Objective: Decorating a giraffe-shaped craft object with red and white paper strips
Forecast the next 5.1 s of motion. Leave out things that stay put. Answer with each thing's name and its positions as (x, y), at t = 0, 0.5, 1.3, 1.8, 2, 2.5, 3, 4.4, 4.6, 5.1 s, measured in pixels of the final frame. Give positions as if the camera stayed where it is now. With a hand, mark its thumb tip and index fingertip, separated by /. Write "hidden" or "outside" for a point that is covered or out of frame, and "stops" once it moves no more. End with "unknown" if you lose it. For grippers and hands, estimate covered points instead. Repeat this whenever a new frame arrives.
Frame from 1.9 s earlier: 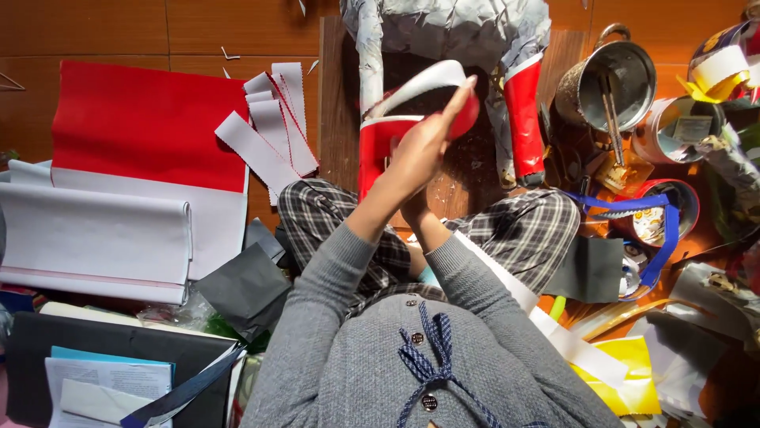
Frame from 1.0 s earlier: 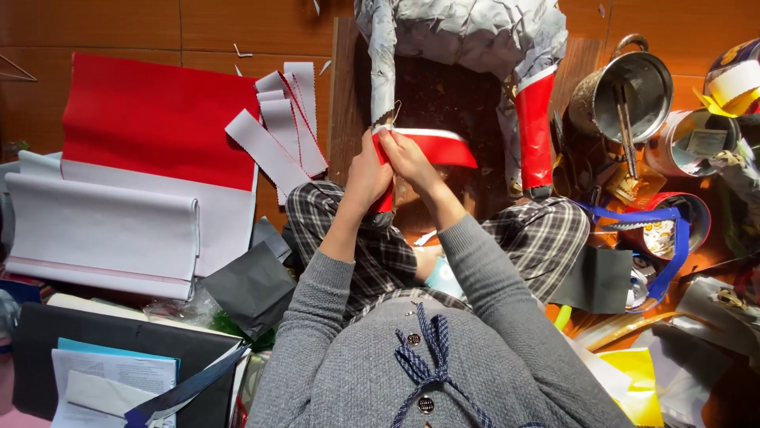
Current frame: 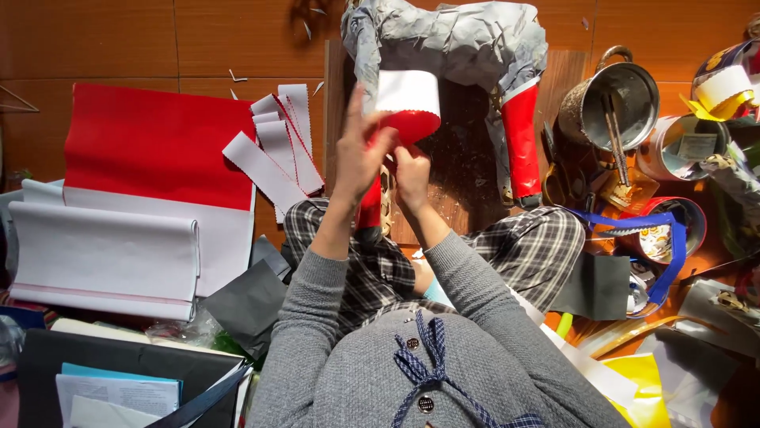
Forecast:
red and white paper strip: (406, 105) (412, 135) (371, 76) (399, 98) (395, 107) (371, 111) (373, 112) (368, 107) stops
wooden glue stick: (615, 140) (615, 140) (615, 140) (615, 140) (615, 140) (615, 140) (615, 140) (634, 120) (584, 135) (592, 83)
left hand: (397, 130)/(357, 82) (393, 148)/(369, 131) (370, 45)/(351, 6) (391, 107)/(366, 98) (386, 115)/(365, 103) (400, 109)/(358, 91) (364, 93)/(369, 83) (364, 95)/(368, 110) (360, 94)/(360, 110) (387, 110)/(382, 103)
right hand: (397, 150)/(393, 150) (407, 138)/(396, 150) (363, 117)/(379, 79) (392, 99)/(392, 109) (397, 113)/(399, 116) (371, 97)/(372, 99) (354, 107)/(373, 88) (639, 153)/(638, 152) (575, 176)/(588, 157) (605, 134)/(600, 118)

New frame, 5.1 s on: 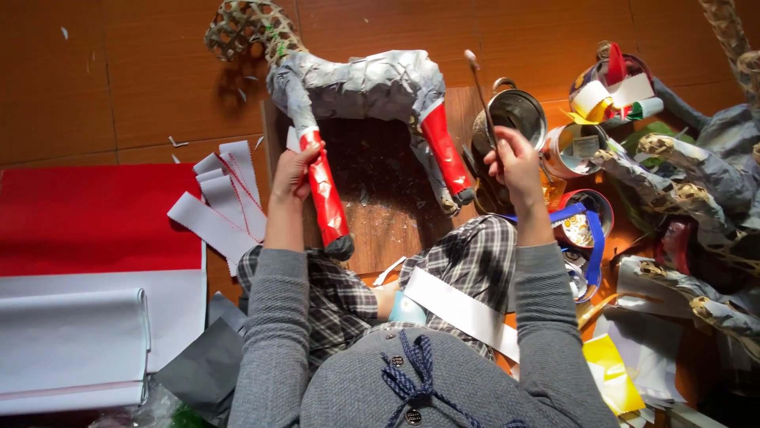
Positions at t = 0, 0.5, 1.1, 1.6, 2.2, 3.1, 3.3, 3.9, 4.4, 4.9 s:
paper-covered bamboo giraffe figure: (360, 89) (359, 93) (356, 93) (362, 91) (356, 93) (366, 94) (364, 91) (366, 88) (364, 89) (320, 115)
wooden glue stick: (484, 105) (317, 150) (305, 159) (303, 118) (515, 129) (519, 162) stops
left hand: (323, 148)/(318, 143) (322, 158)/(306, 146) (320, 153)/(297, 147) (322, 158)/(302, 135) (316, 149)/(288, 131) (321, 156)/(294, 126) (324, 157)/(298, 120) (286, 126)/(309, 133) (319, 140)/(284, 122) (203, 220)/(283, 209)
right hand: (502, 140)/(496, 129) (351, 147)/(350, 150) (325, 162)/(335, 176) (337, 137)/(337, 139) (515, 150)/(516, 137) (322, 225)/(321, 212) (318, 224)/(317, 212) (333, 226)/(328, 216) (316, 235)/(322, 219) (357, 189)/(321, 190)

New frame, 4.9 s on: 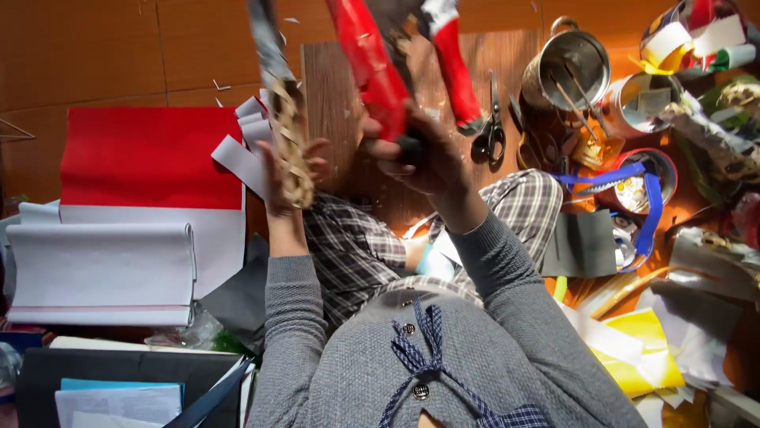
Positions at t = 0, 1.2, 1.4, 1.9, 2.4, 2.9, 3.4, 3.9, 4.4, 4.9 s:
paper-covered bamboo giraffe figure: (368, 42) (321, 29) (299, 54) stops
black paper square: (582, 244) (582, 244) (592, 221) (428, 198) (384, 212) (363, 215) (385, 211) (376, 213) (383, 192) (379, 188)
black paper square: hidden hidden hidden hidden hidden hidden hidden (427, 165) (451, 127) (446, 139)
left hand: (253, 138)/(329, 132) (335, 168)/(336, 166) (337, 186)/(340, 182) (388, 200)/(392, 193) (387, 223)/(389, 220) (335, 202)/(338, 200) (354, 195)/(358, 196) (353, 195)/(357, 194) (357, 192)/(349, 184) (357, 179)/(372, 178)
right hand: (407, 101)/(370, 103) (600, 222)/(635, 197) (604, 207)/(615, 208) (394, 239)/(404, 240) (365, 256)/(377, 255) (497, 401)/(467, 416) (416, 205)/(421, 206) (442, 185)/(441, 197) (444, 154)/(416, 166) (410, 182)/(410, 156)

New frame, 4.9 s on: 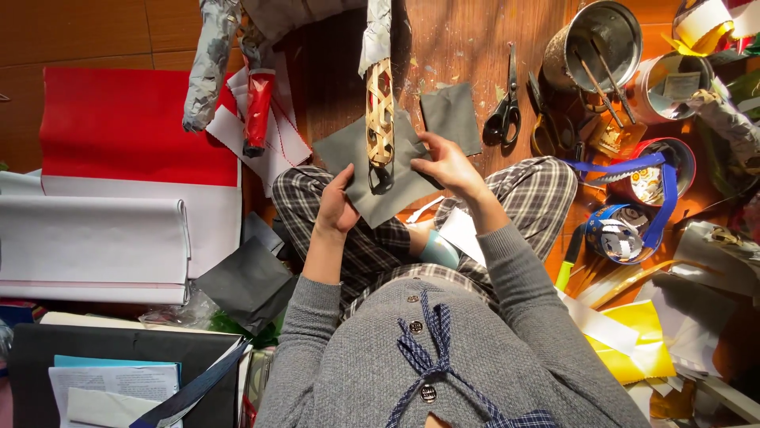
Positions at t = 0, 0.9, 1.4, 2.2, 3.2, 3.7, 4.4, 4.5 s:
paper-covered bamboo giraffe figure: (303, 18) (288, 17) (303, 31) (310, 32) (286, 9) (268, 27) (247, 53) (247, 38)
black paper square: (378, 172) (368, 142) (395, 158) (399, 158) (386, 158) (387, 166) stops
long red and white paper strip: (582, 315) (582, 315) (582, 315) (582, 315) (582, 315) (582, 315) (438, 244) (444, 238)
left hand: (354, 161)/(370, 160) (384, 147)/(376, 141) (392, 124)/(372, 107) (408, 138)/(390, 116) (396, 130)/(382, 111) (414, 128)/(395, 108) (396, 138)/(381, 129) (396, 135)/(385, 127)
right hand: (410, 167)/(412, 138) (376, 136)/(382, 125) (374, 134)/(379, 118) (398, 163)/(405, 165) (397, 146)/(405, 126) (392, 161)/(388, 126) (453, 216)/(456, 200) (457, 205)/(463, 206)

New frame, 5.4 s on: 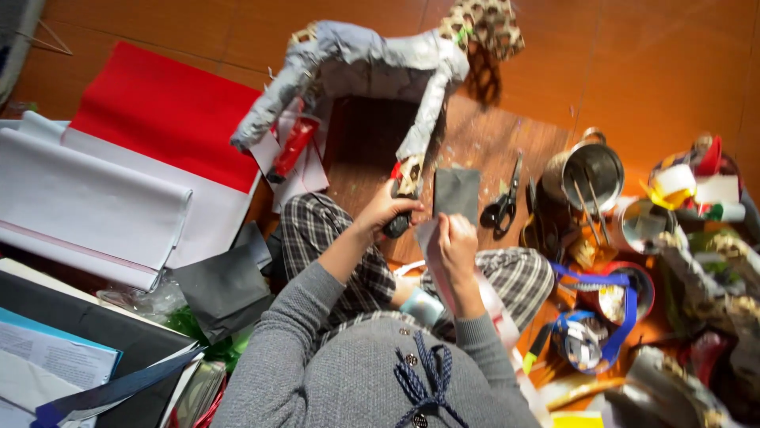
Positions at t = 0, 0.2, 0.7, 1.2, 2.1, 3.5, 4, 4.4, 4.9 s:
paper-covered bamboo giraffe figure: (374, 62) (381, 70) (376, 86) (395, 65) (380, 61) (384, 74) stops
long red and white paper strip: (457, 273) (477, 275) (453, 260) (493, 238) (538, 182) (421, 213) (430, 209) (435, 215) (436, 212)
white-backed paper strip: hidden hidden (518, 336) (499, 306) stops
left hand: (425, 205)/(414, 183) (422, 210)/(412, 185) (422, 212)/(415, 191) (422, 209)/(415, 189) (405, 180)/(392, 173) (380, 201)/(385, 209) (376, 199)/(380, 209) (383, 205)/(380, 206) (385, 207)/(401, 190)
right hand: (441, 215)/(442, 229) (439, 209)/(441, 224) (433, 216)/(450, 196) (509, 214)/(500, 201) (553, 171)/(554, 149) (425, 235)/(421, 233) (441, 213)/(436, 209) stops

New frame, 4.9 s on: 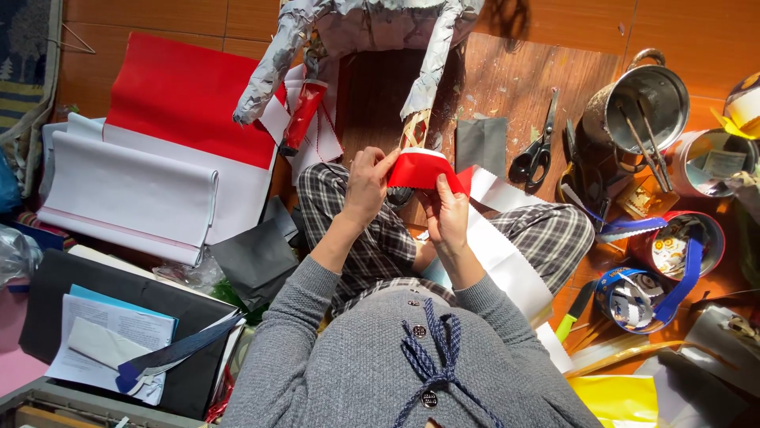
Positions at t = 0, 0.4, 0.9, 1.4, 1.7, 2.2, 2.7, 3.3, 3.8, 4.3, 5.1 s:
paper-covered bamboo giraffe figure: (380, 24) (378, 23) (374, 9) (357, 17) (361, 24) (369, 28) (359, 27) (376, 20) (359, 27) stops
black paper square: (400, 196) (405, 195) (412, 193) (420, 192) (431, 191) (425, 193) (423, 195) (410, 202) (399, 209) (403, 202) (410, 202)
long red and white paper strip: (433, 172) (437, 175) (425, 185) (421, 194) (403, 166) (370, 144) (375, 163) (437, 109) (432, 123) (457, 152) (385, 149)
left hand: (386, 171)/(400, 152) (435, 175)/(411, 150) (440, 181)/(422, 161) (419, 169)/(432, 203) (405, 190)/(388, 149) (372, 176)/(345, 143) (387, 195)/(406, 197) (457, 153)/(463, 145) (423, 166)/(428, 144) (440, 162)/(428, 152) (422, 183)/(402, 152)
right hand: (441, 171)/(436, 168) (440, 176)/(435, 173) (421, 153)/(416, 171) (413, 153)/(417, 158) (415, 157)/(415, 150) (414, 160)/(417, 156) (413, 159)/(416, 157) (431, 179)/(444, 156) (445, 154)/(444, 145) unknown

